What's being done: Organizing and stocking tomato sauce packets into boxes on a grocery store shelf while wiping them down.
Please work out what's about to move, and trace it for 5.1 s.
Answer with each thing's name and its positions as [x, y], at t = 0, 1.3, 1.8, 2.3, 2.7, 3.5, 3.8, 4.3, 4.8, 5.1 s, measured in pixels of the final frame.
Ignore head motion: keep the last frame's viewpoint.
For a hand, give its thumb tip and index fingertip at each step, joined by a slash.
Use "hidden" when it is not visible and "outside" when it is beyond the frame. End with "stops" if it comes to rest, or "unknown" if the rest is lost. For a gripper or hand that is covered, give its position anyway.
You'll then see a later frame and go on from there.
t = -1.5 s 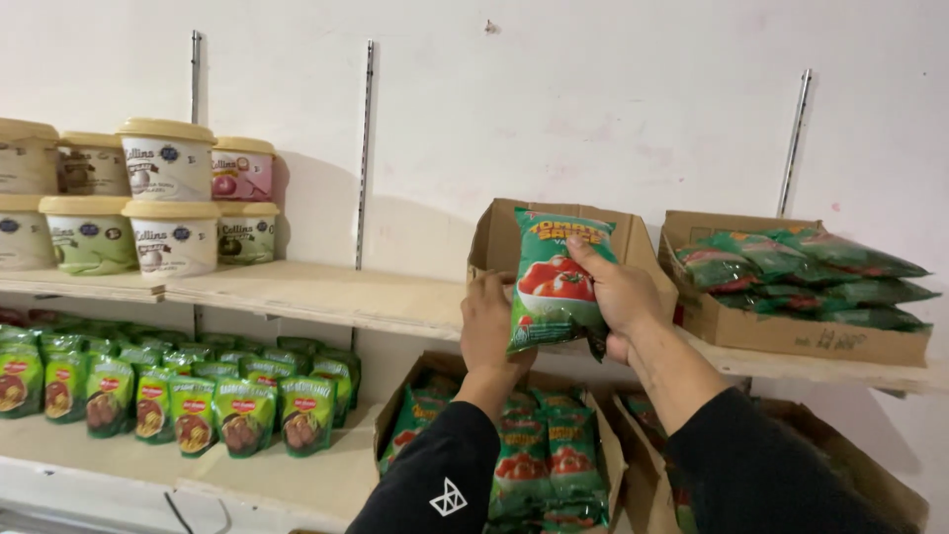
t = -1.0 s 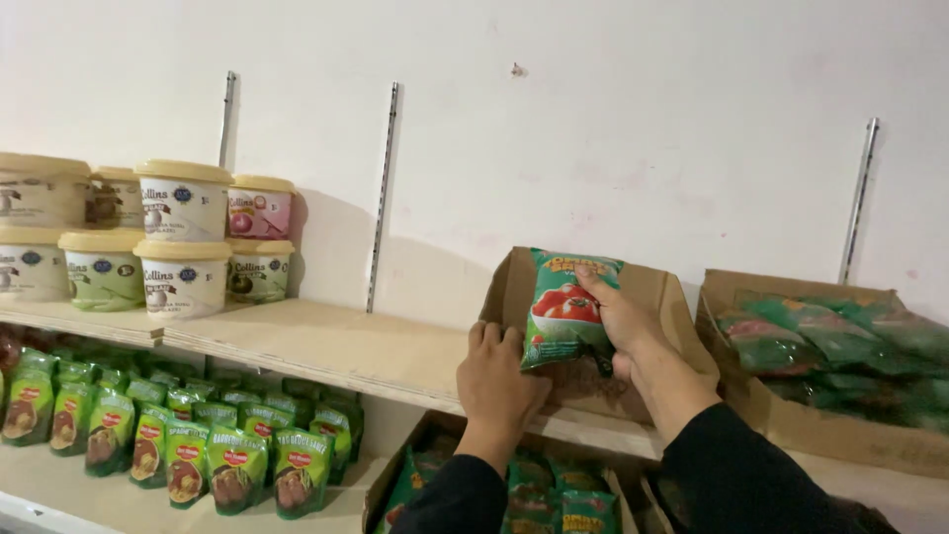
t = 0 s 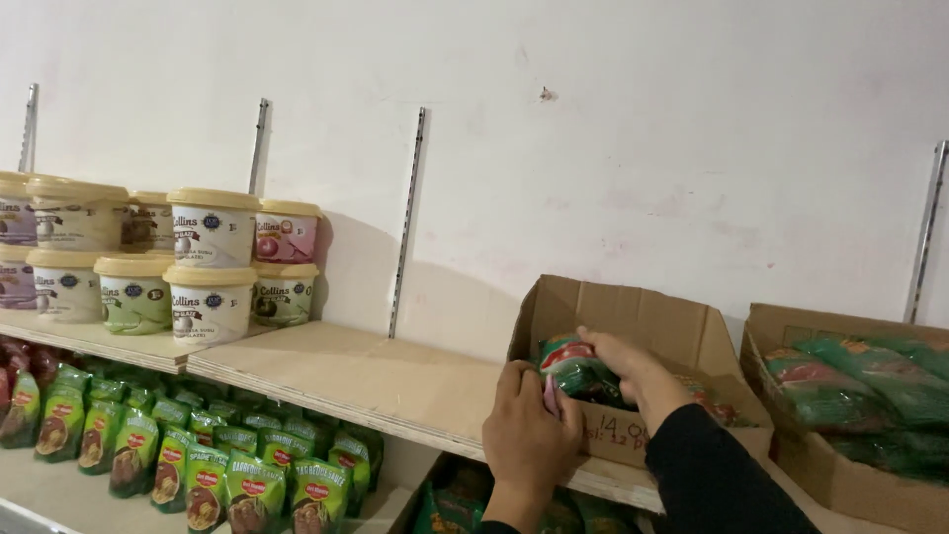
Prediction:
green tomato sauce packet: [575, 366] [568, 358] [577, 368] [571, 368] [574, 367] [593, 380] [593, 380] [593, 380] hidden hidden
small pink cloth: [550, 395] [554, 395] [547, 400] [549, 402] [549, 404] [554, 422] [554, 458] outside outside outside
open cardboard box marked 14.000: [638, 378] [645, 392] [644, 392] [642, 388] [641, 393] [642, 392] [647, 416] [647, 416] [647, 416] hidden
left hand: [557, 393]/[544, 390] [561, 394]/[552, 388] [555, 397]/[539, 394] [556, 407]/[540, 395] [557, 405]/[540, 395] [549, 429]/[548, 383] [536, 462]/[551, 422] outside outside outside
right hand: [584, 328]/[574, 352] [556, 370]/[558, 370] [566, 385]/[575, 365] [550, 399]/[560, 360] [557, 392]/[558, 370] [577, 466]/[600, 414] [586, 525]/[618, 461] outside outside outside

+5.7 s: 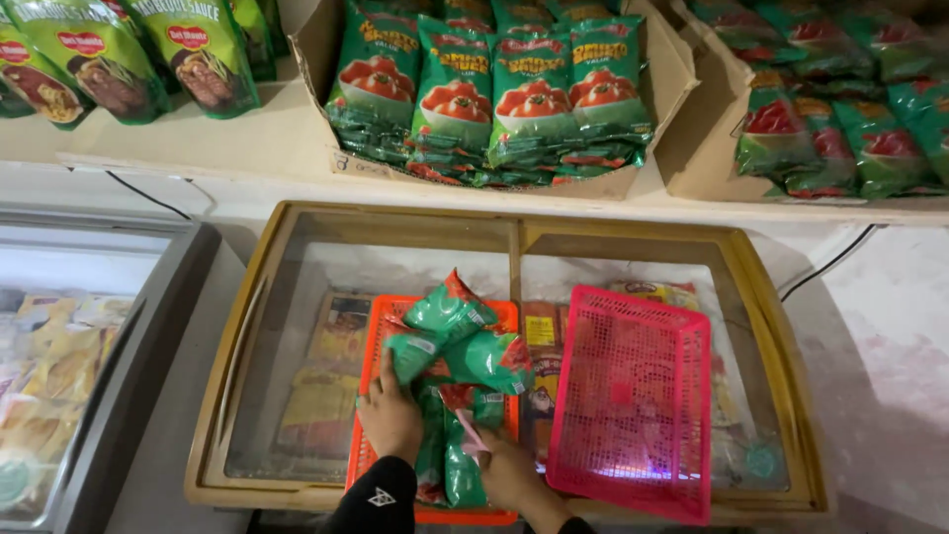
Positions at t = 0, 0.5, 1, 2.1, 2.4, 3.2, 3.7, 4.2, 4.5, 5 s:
green tomato sauce packet: [406, 360] [441, 441] [454, 431] [479, 415] [472, 414] [460, 447] [465, 383] [450, 401] [441, 385] [475, 400]
small pink cloth: [472, 433] [444, 393] [498, 374] [425, 408] hidden hidden [451, 391] hidden hidden hidden
left hand: [406, 390]/[388, 355] [423, 413]/[460, 418] [432, 456]/[438, 435] [428, 402]/[413, 374] [446, 408]/[468, 414] [417, 384]/[426, 359] [456, 426]/[475, 403] [427, 447]/[386, 399] [417, 389]/[409, 393] [456, 397]/[438, 369]
right hand: [483, 459]/[467, 435] [428, 434]/[425, 400] [506, 381]/[494, 366] [495, 389]/[472, 400] [491, 397]/[474, 394] [444, 450]/[441, 442] [476, 369]/[458, 385] [464, 366]/[456, 379] [470, 354]/[469, 371] [477, 380]/[481, 422]

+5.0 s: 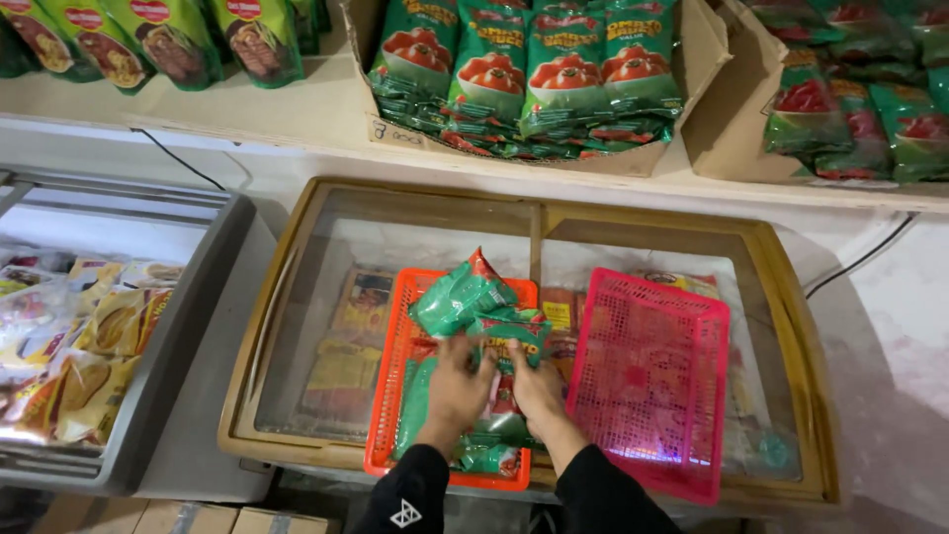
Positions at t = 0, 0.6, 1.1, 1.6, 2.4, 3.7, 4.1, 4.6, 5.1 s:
green tomato sauce packet: [507, 363] [503, 344] [537, 279] [632, 23] outside outside outside outside outside
left hand: [492, 356]/[475, 331] [455, 361]/[465, 370] [483, 248]/[503, 245] outside outside outside outside outside outside
right hand: [511, 344]/[512, 383] [512, 303]/[503, 332] [562, 222]/[539, 257] outside outside outside outside outside outside

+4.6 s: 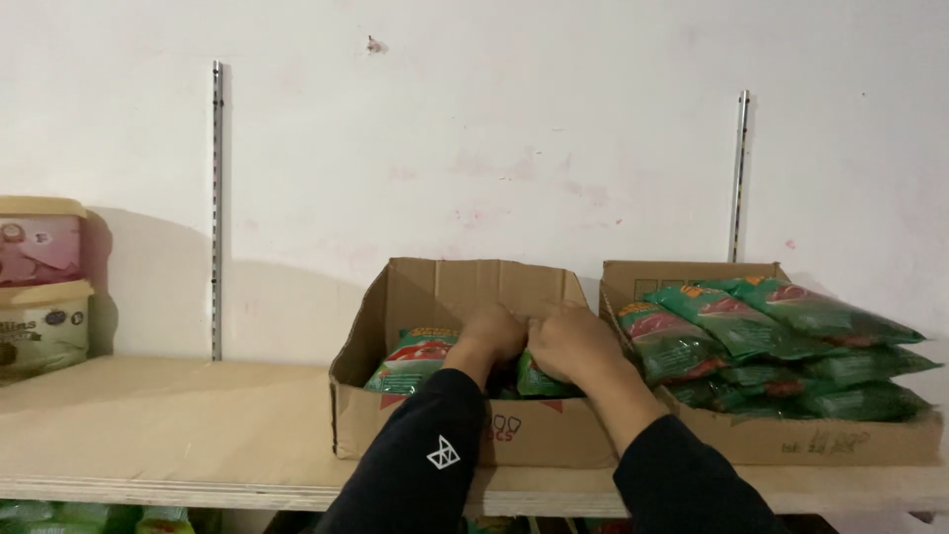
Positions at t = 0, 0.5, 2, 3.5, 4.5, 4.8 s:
green tomato sauce packet: [540, 368] [530, 355] [562, 428] hidden hidden hidden
small pink cloth: hidden hidden [482, 388] outside outside outside
left hand: [525, 326]/[506, 340] [511, 316]/[508, 324] [490, 394]/[499, 373] outside outside outside
right hand: [538, 333]/[552, 340] [519, 345]/[538, 341] [482, 498]/[487, 369] outside outside outside

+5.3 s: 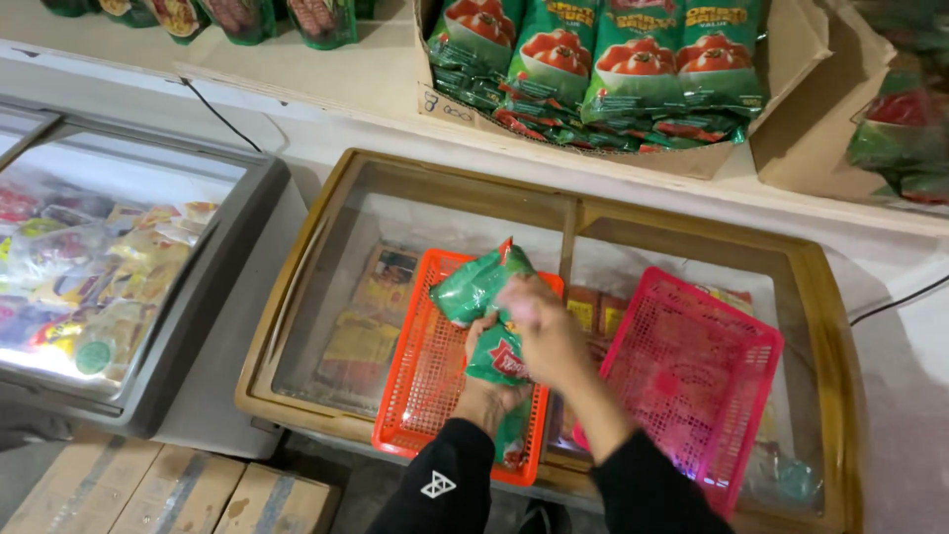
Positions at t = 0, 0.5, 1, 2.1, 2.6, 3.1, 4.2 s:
green tomato sauce packet: [501, 353] [534, 359] [476, 304] [478, 311] [494, 314] [482, 324] [515, 351]
small pink cloth: [517, 300] [605, 265] [515, 331] [528, 323] hidden hidden hidden
left hand: [489, 316]/[523, 317] [520, 347]/[527, 328] [476, 332]/[440, 307] [405, 291]/[438, 285] [427, 292]/[471, 281] [428, 300]/[486, 301] [500, 319]/[496, 327]
right hand: [515, 308]/[494, 302] [585, 272]/[587, 246] [510, 336]/[503, 334] [523, 337]/[515, 324] [537, 308]/[522, 316] [515, 294]/[513, 310] [532, 329]/[530, 352]

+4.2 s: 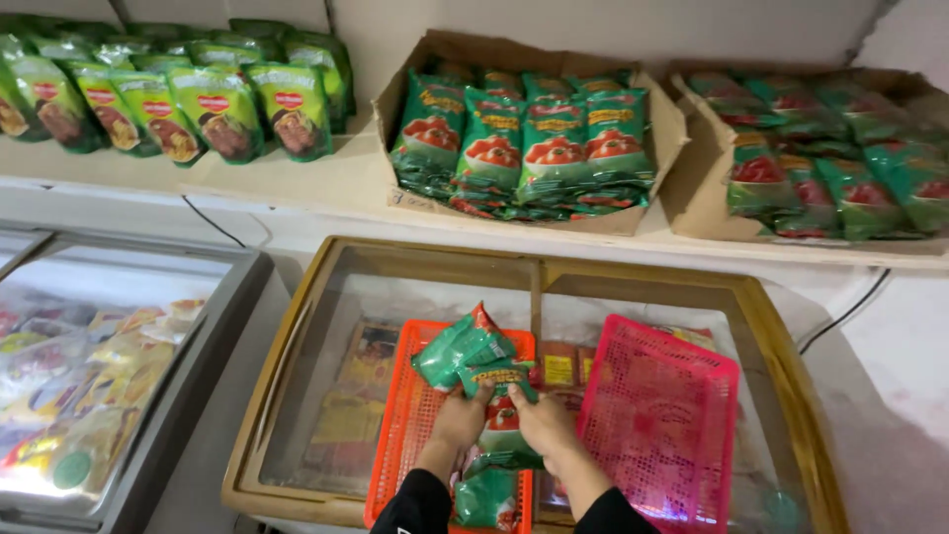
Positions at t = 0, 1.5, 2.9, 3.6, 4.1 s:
green tomato sauce packet: [503, 415] [611, 22] outside outside outside
left hand: [486, 386]/[484, 395] outside outside outside outside
right hand: [515, 392]/[516, 415] outside/[632, 39] outside outside outside

